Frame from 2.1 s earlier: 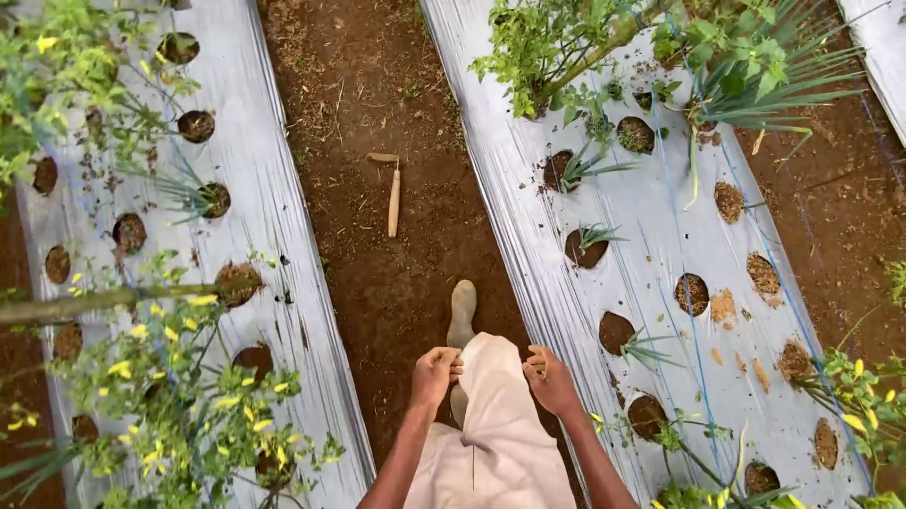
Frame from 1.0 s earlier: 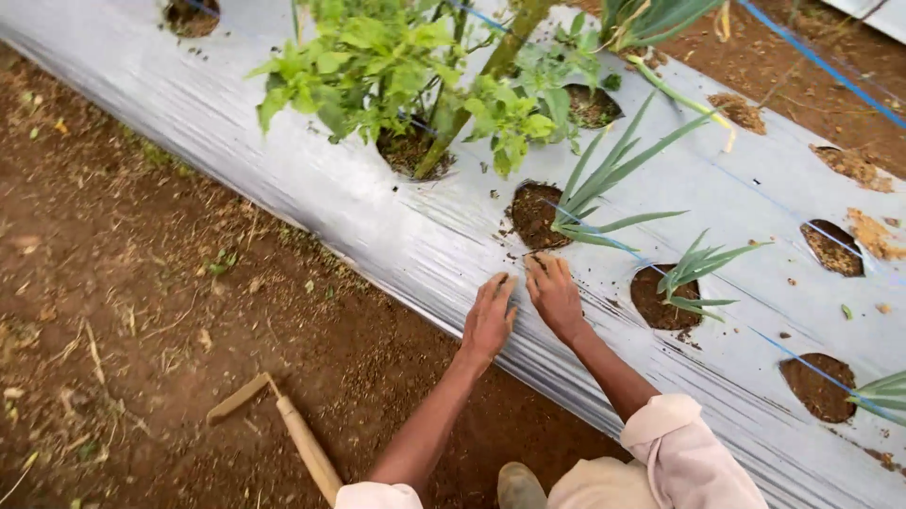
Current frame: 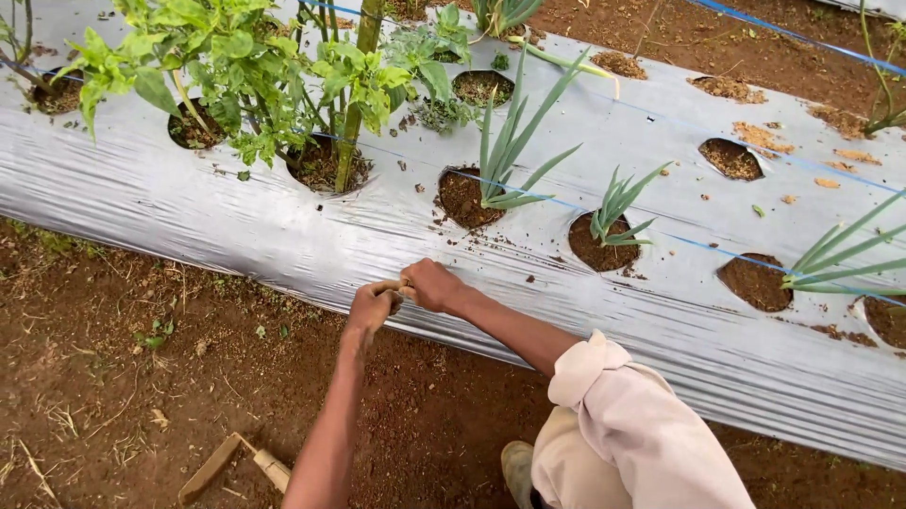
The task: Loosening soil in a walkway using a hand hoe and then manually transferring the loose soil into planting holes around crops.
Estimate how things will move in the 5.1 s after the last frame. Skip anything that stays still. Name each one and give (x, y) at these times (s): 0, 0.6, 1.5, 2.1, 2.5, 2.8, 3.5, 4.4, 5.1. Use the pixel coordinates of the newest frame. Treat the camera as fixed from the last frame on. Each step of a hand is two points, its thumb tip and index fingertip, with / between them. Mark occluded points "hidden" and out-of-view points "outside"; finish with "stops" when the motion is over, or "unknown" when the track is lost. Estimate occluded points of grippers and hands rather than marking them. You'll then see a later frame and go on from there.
wooden-handled hand hoe: (270, 467) (270, 467) (270, 467) (270, 467) (270, 467) (270, 467) (270, 467) (298, 485) (346, 484)
left hand: (396, 294)/(405, 286) (410, 286)/(411, 271) (568, 302)/(575, 268) (402, 260)/(379, 243) (386, 298)/(374, 286) (380, 328)/(373, 324) (285, 417)/(270, 415) (285, 501)/(283, 508) (296, 485)/(284, 502)
right hand: (406, 297)/(412, 298) (466, 265)/(479, 230) (593, 270)/(599, 250) (471, 264)/(477, 231) (427, 244)/(429, 207) (434, 235)/(422, 223) (299, 352)/(286, 353) outside/(308, 501) outside/(347, 499)

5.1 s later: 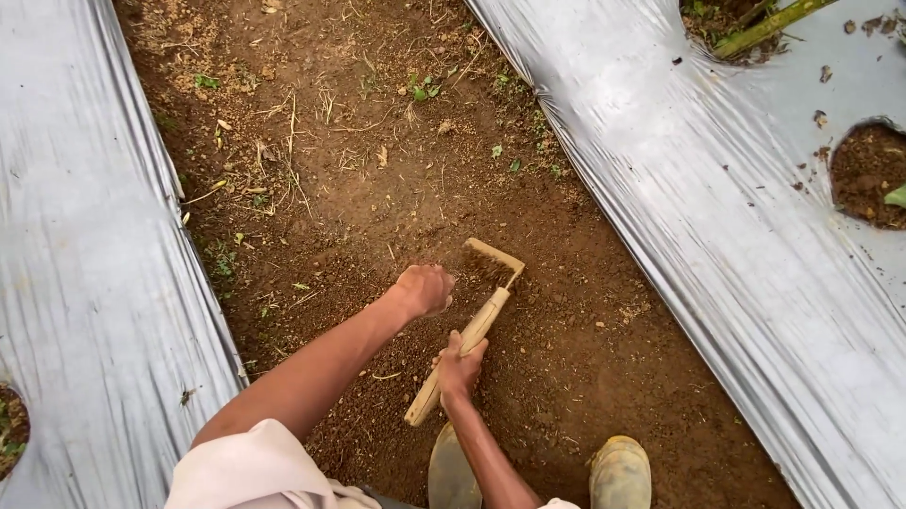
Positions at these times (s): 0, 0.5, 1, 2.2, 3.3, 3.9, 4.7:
wooden-handled hand hoe: (477, 327) (537, 294) (543, 279) (543, 229) (513, 261) (505, 273) (550, 316)
left hand: (447, 291)/(427, 293) (438, 305)/(426, 307) (431, 311)/(419, 311) (464, 285)/(456, 286) (438, 285)/(434, 279) (431, 292)/(425, 285) (405, 278)/(403, 271)
right hand: (458, 335)/(472, 338) (521, 287)/(523, 292) (524, 272)/(525, 278) (526, 231)/(529, 237) (504, 260)/(503, 269) (491, 263)/(489, 276) (534, 305)/(526, 317)

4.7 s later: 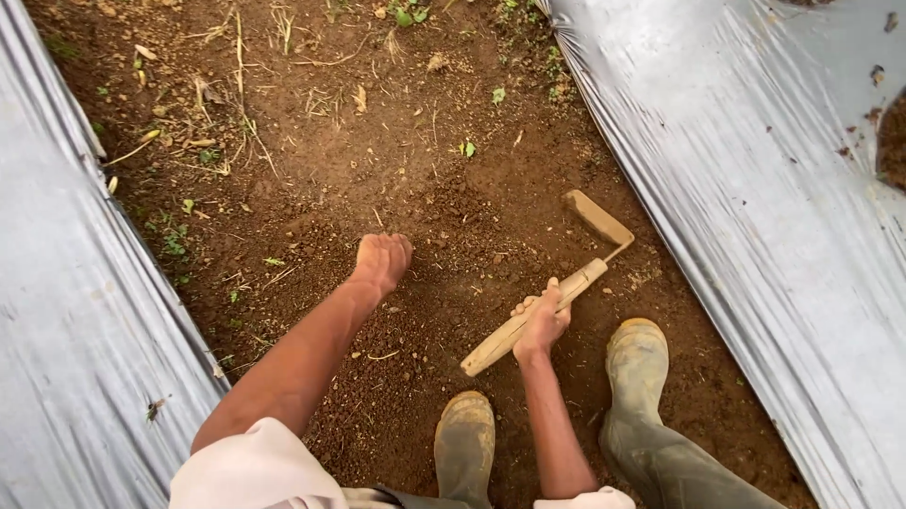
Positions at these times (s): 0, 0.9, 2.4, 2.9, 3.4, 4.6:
wooden-handled hand hoe: (566, 291) (486, 305) (445, 355) (474, 276) (495, 257) (470, 290)
left hand: (398, 250)/(395, 242) (376, 277)/(369, 274) (398, 409)/(399, 423) (341, 409)/(344, 416) (342, 397)/(342, 395) (359, 382)/(350, 358)
right hand: (551, 281)/(541, 293) (478, 298)/(471, 310) (434, 392)/(432, 378) (459, 309)/(476, 287) (484, 295)/(493, 268) (457, 317)/(474, 297)

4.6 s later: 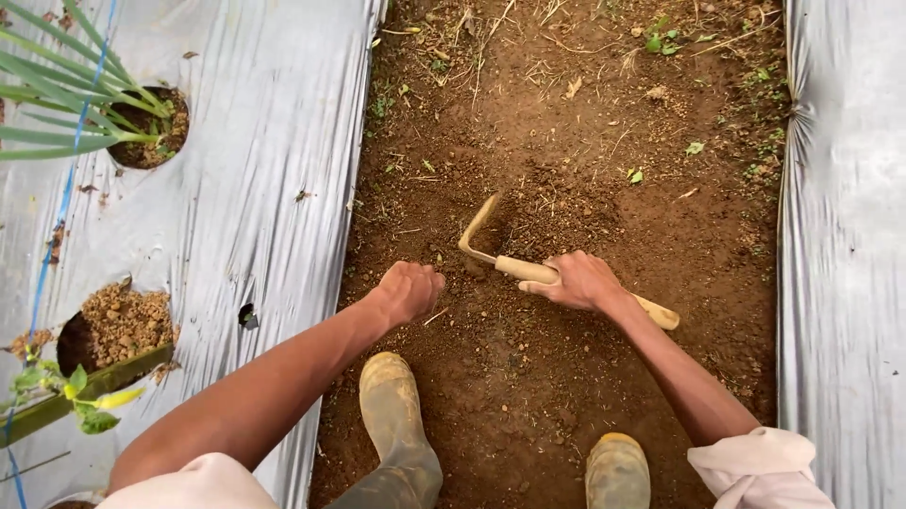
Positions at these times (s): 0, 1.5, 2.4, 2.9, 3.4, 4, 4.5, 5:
wooden-handled hand hoe: (555, 279) (660, 279) (660, 279) (660, 279) (660, 279) hidden hidden hidden
handful of loose brown soil: (559, 215) (524, 241) (374, 282) (311, 269) (266, 273) (180, 258) (65, 302) outside
left hand: (427, 279)/(431, 260) (509, 236)/(514, 230) (342, 275)/(350, 259) (242, 280)/(263, 268) (217, 282)/(233, 278) (130, 291)/(151, 297) (35, 328)/(47, 334) outside
right hand: (534, 285)/(556, 283) (535, 228)/(521, 217) (374, 257)/(369, 249) (357, 215)/(364, 214) (272, 239)/(287, 244) (157, 232)/(160, 242) (31, 287)/(52, 288) outside

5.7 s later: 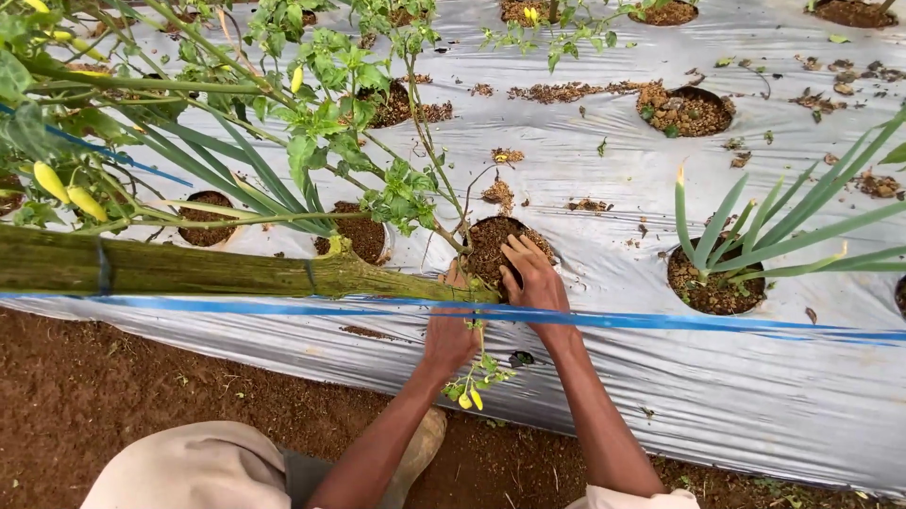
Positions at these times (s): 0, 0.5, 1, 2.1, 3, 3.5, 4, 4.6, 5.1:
left hand: (475, 307)/(470, 291) (466, 249)/(464, 228) (464, 264)/(462, 262) (474, 318)/(475, 301) (465, 299)/(463, 263) (460, 262)/(454, 252) (474, 267)/(462, 238) (504, 261)/(474, 227) (508, 261)/(474, 229)
right hand: (496, 263)/(501, 249) (483, 249)/(480, 220) (489, 256)/(490, 231) (514, 278)/(513, 269) (499, 258)/(495, 245) (481, 255)/(479, 234) (477, 252)/(475, 233) (542, 249)/(534, 234) (541, 252)/(537, 242)

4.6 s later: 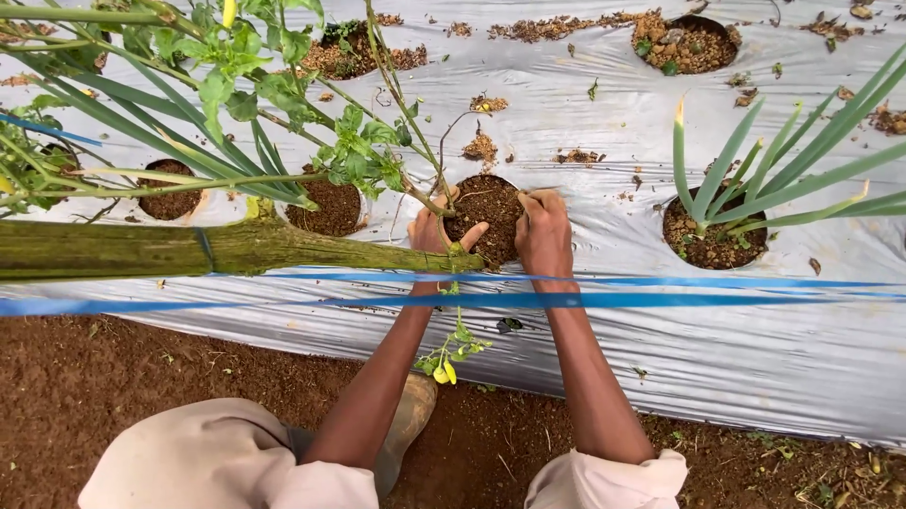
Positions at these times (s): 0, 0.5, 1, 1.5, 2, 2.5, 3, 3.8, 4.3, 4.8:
left hand: (490, 227)/(456, 190) (494, 227)/(456, 193) (485, 211)/(461, 191) (484, 226)/(449, 192) (456, 231)/(449, 204) (455, 274)/(453, 272) (462, 280)/(451, 249) (453, 272)/(460, 250) (451, 264)/(454, 233) (415, 227)/(413, 216)
right hand: (529, 212)/(521, 196) (529, 216)/(525, 205) (525, 222)/(514, 202) (511, 219)/(504, 193) (463, 200)/(466, 190) (483, 223)/(486, 203) (496, 244)/(500, 238) (493, 229)/(488, 225) (504, 229)/(497, 225) (513, 220)/(505, 212)

